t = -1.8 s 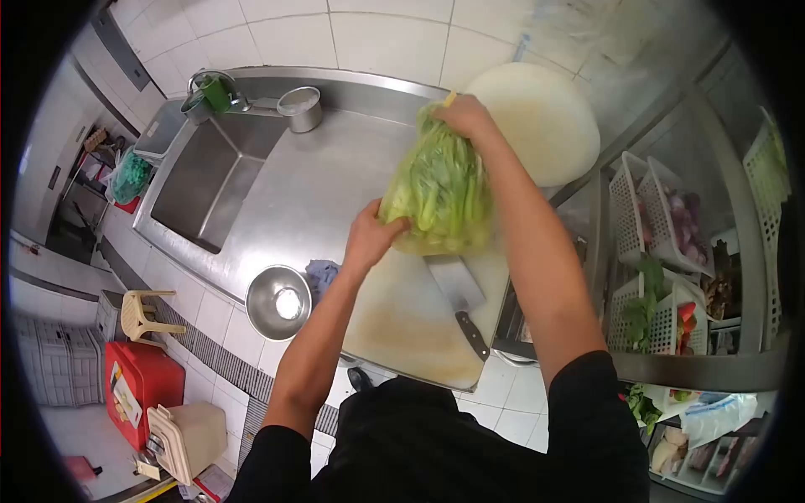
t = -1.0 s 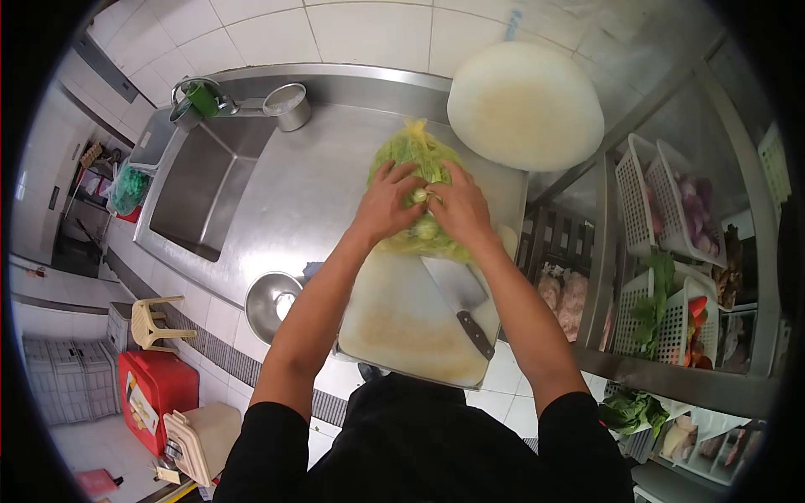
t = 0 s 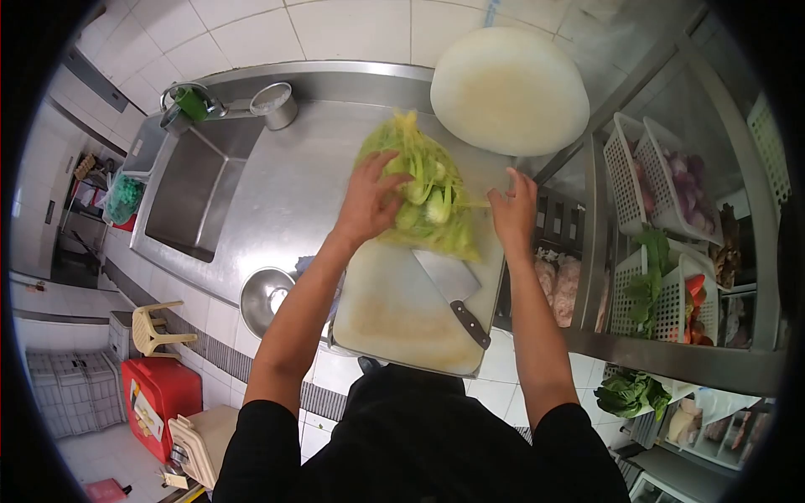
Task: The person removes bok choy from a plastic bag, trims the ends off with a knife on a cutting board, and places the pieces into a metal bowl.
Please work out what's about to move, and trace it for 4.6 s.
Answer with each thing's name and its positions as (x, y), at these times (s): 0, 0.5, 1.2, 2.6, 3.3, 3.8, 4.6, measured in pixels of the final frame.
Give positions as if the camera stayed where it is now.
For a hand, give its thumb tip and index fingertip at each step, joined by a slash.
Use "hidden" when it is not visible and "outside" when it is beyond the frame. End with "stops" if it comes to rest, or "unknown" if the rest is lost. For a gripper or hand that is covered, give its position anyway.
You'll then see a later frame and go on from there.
yellow plastic bag of bok choy: (419, 189) (401, 178) (413, 183) stops
cleaver with dark handle: (454, 287) (454, 287) (454, 287) (406, 345) (377, 301) (442, 377) (461, 349)
bok choy head: hidden (399, 181) (388, 302) (367, 293) (367, 289) (370, 294) (374, 295)
left hand: (399, 195)/(403, 185) (405, 229)/(406, 216) (363, 291)/(362, 276) (384, 327)/(382, 316) (387, 327)/(384, 314) (376, 335)/(377, 321) (387, 308)/(399, 294)
right hand: (492, 186)/(499, 183) (410, 193)/(430, 191) (423, 325)/(428, 312) (426, 376)/(435, 374) (398, 334)/(405, 328) (463, 405)/(473, 396) (472, 377)/(476, 368)

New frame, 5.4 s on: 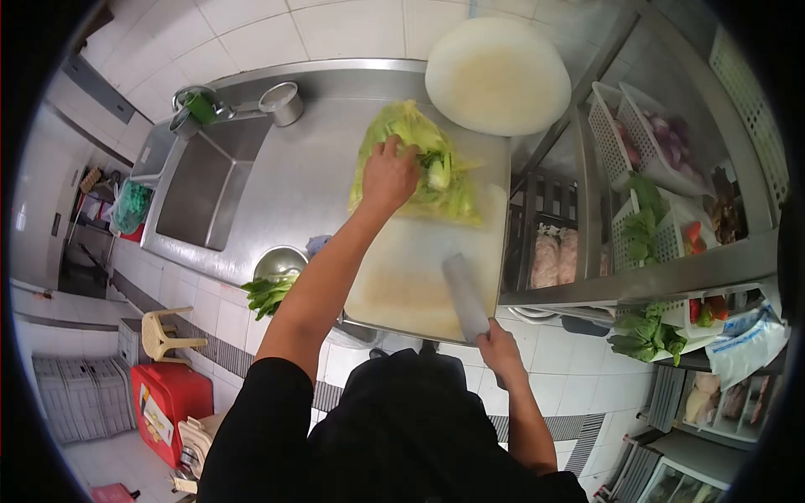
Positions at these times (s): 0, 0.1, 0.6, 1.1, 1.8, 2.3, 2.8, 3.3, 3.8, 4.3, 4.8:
cleaver with dark handle: (468, 304) (469, 305) (469, 303) (468, 304) (472, 295) (437, 312) (428, 309) (438, 323) (431, 317) (468, 310) (475, 307)
bok choy head: hidden hidden (408, 149) (442, 172) (408, 272) (394, 268) (392, 267) (392, 269) (390, 274) (397, 270) (347, 277)
left hand: (415, 166)/(417, 147) (416, 164)/(416, 141) (391, 161)/(400, 139) (418, 184)/(430, 165) (412, 301)/(405, 276) (409, 310)/(409, 294) (412, 309)/(413, 295) (409, 309)/(410, 294) (404, 316)/(404, 302) (409, 304)/(424, 283) (364, 278)/(369, 265)
right hand: (481, 336)/(486, 330) (481, 336)/(486, 332) (482, 333)/(486, 328) (480, 334)/(485, 327) (478, 331)/(485, 323) (453, 347)/(461, 342) (442, 341)/(450, 336) (456, 360)/(464, 352) (449, 353)/(457, 345) (477, 344)/(485, 337) (482, 339)/(487, 335)

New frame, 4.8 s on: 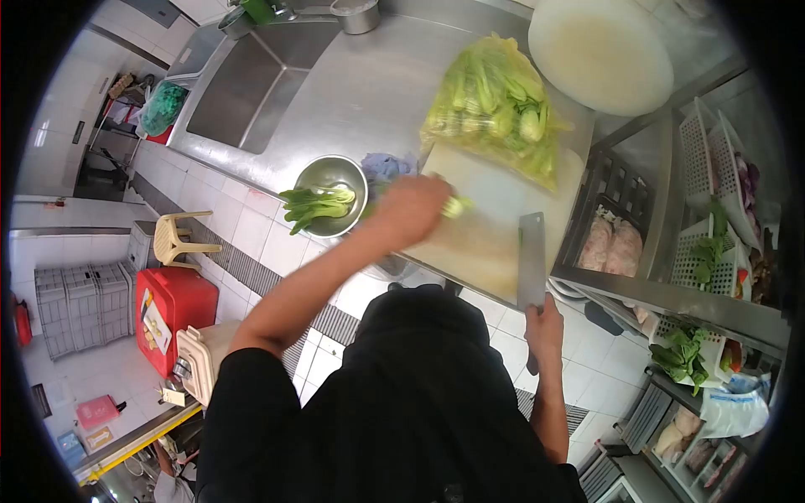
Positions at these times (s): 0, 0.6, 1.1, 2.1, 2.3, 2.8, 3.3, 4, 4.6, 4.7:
cleaver with dark handle: (532, 270) (530, 262) (538, 269) (532, 262) (531, 263) (510, 260) (482, 261) (464, 213) (537, 283) (537, 278)
bok choy head: (421, 205) (317, 199) stops
bok choy head: hidden hidden hidden (628, 107) (614, 123) (465, 201) (458, 193) (454, 195) (468, 197) (470, 195)
left hand: (433, 210)/(441, 197) (501, 121)/(512, 112) (508, 92)/(518, 80) (532, 100)/(548, 85) (496, 134)/(497, 105) (443, 253)/(445, 230) (457, 245)/(458, 232) (461, 243)/(462, 231) (458, 226)/(483, 213) (464, 223)/(484, 212)
right hand: (531, 306)/(535, 302) (531, 300)/(537, 294) (537, 305)/(541, 300) (532, 301)/(537, 298) (531, 302)/(537, 298) (516, 299)/(522, 297) (491, 305)/(498, 301) (476, 256)/(483, 251) (538, 319)/(540, 316) (537, 315)/(539, 310)

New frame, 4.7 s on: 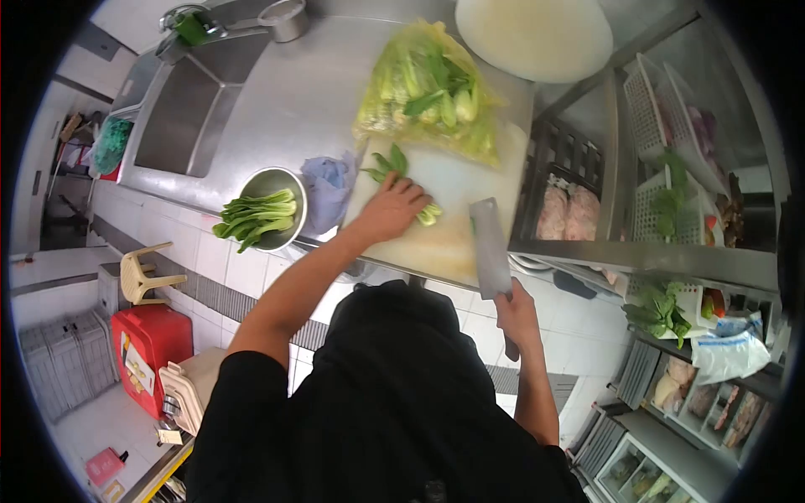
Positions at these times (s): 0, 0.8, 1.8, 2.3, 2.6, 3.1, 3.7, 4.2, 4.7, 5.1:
cleaver with dark handle: (492, 257) (480, 244) (480, 239) (481, 238) (481, 239) (481, 237) (479, 236) (457, 248) (434, 247) (402, 207)
bok choy head: (404, 185) (341, 193) stops
bok choy head: hidden hidden hidden hidden hidden (417, 78) (429, 68) (394, 196) (387, 193) (385, 190)
left hand: (409, 213)/(427, 199) (363, 144)/(378, 119) (409, 77)/(422, 67) (411, 67)/(418, 67) (398, 86)/(408, 78) (404, 78)/(421, 68) (425, 72)/(434, 52) (389, 246)/(393, 228) (407, 237)/(407, 225) (408, 237)/(407, 225)
right hand: (498, 293)/(500, 288) (488, 281)/(490, 272) (489, 277)/(492, 272) (488, 276)/(493, 272) (488, 275)/(493, 274) (488, 271)/(493, 271) (488, 272)/(494, 271) (470, 286)/(476, 282) (454, 286)/(461, 275) (428, 246)/(432, 237)

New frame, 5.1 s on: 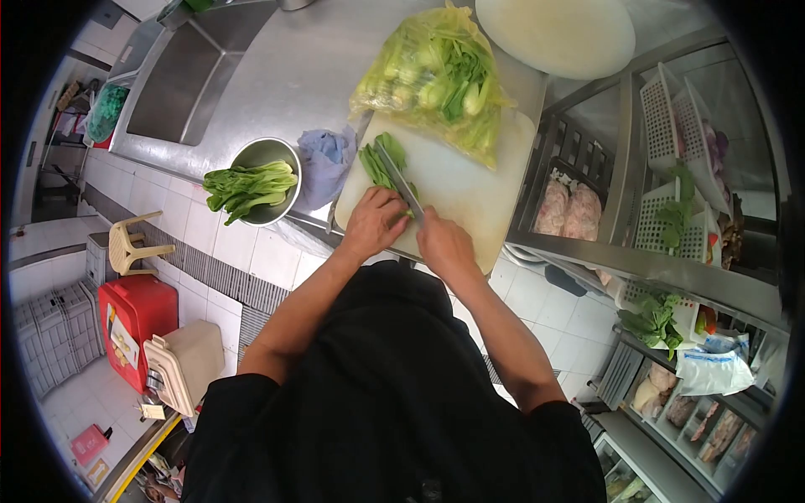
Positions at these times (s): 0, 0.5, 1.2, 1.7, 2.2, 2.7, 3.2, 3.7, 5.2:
cleaver with dark handle: (402, 187) (474, 266) (478, 243) (473, 230) (476, 231) (475, 230) (475, 228) (471, 231) (424, 217)
bok choy head: (386, 169) (391, 180) (309, 161) (251, 185) stops
bok choy head: hidden hidden hidden hidden hidden (450, 65) (406, 56) (392, 184) (386, 179)
left hand: (405, 219)/(405, 207) (381, 227)/(392, 211) (311, 171)/(317, 158) (417, 76)/(436, 58) (419, 67)/(427, 56) (430, 59)/(447, 39) (372, 12)/(364, 8) (402, 242)/(406, 213) (412, 232)/(413, 214)
right hand: (426, 231)/(430, 221) (492, 308)/(500, 302) (486, 278)/(486, 272) (482, 268)/(485, 260) (486, 267)/(488, 264) (485, 269)/(487, 262) (485, 263)/(489, 259) (484, 272)/(489, 269) (441, 262)/(448, 256)

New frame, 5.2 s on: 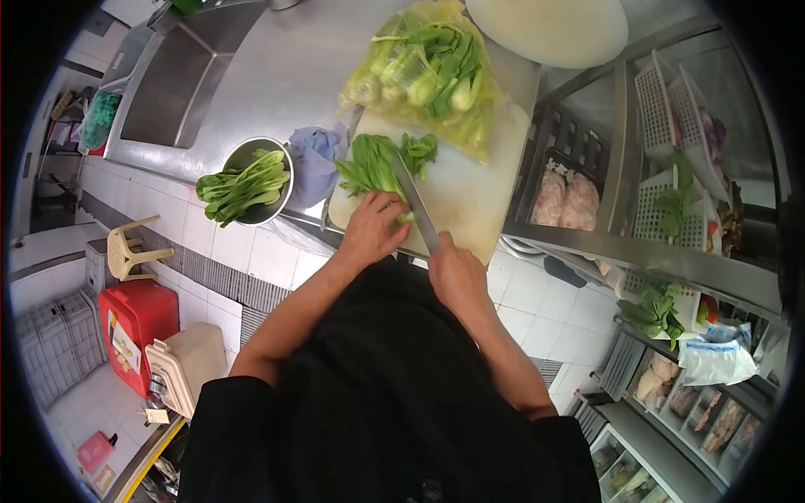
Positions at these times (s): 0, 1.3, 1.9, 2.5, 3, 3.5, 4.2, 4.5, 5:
cleaver with dark handle: (418, 211) (429, 225) (387, 184) (480, 222) (476, 233) (471, 223) (456, 191) (470, 223) (514, 269)
bok choy head: (379, 174) (379, 173) (383, 171) (390, 180) (404, 182) (403, 183) (403, 182) (402, 179) (406, 192)
left hand: (406, 226)/(407, 208) (399, 231)/(399, 215) (397, 234)/(397, 219) (418, 201)/(428, 180) (431, 223)/(442, 210) (441, 218)/(450, 209) (442, 210)/(452, 206) (435, 214)/(444, 208) (408, 226)/(446, 199)
right hand: (436, 255)/(444, 250) (450, 262)/(458, 256) (414, 225)/(421, 218) (495, 259)/(502, 256) (490, 271)/(498, 272) (487, 262)/(494, 260) (479, 229)/(484, 229) (493, 261)/(499, 260) (518, 303)/(520, 308)

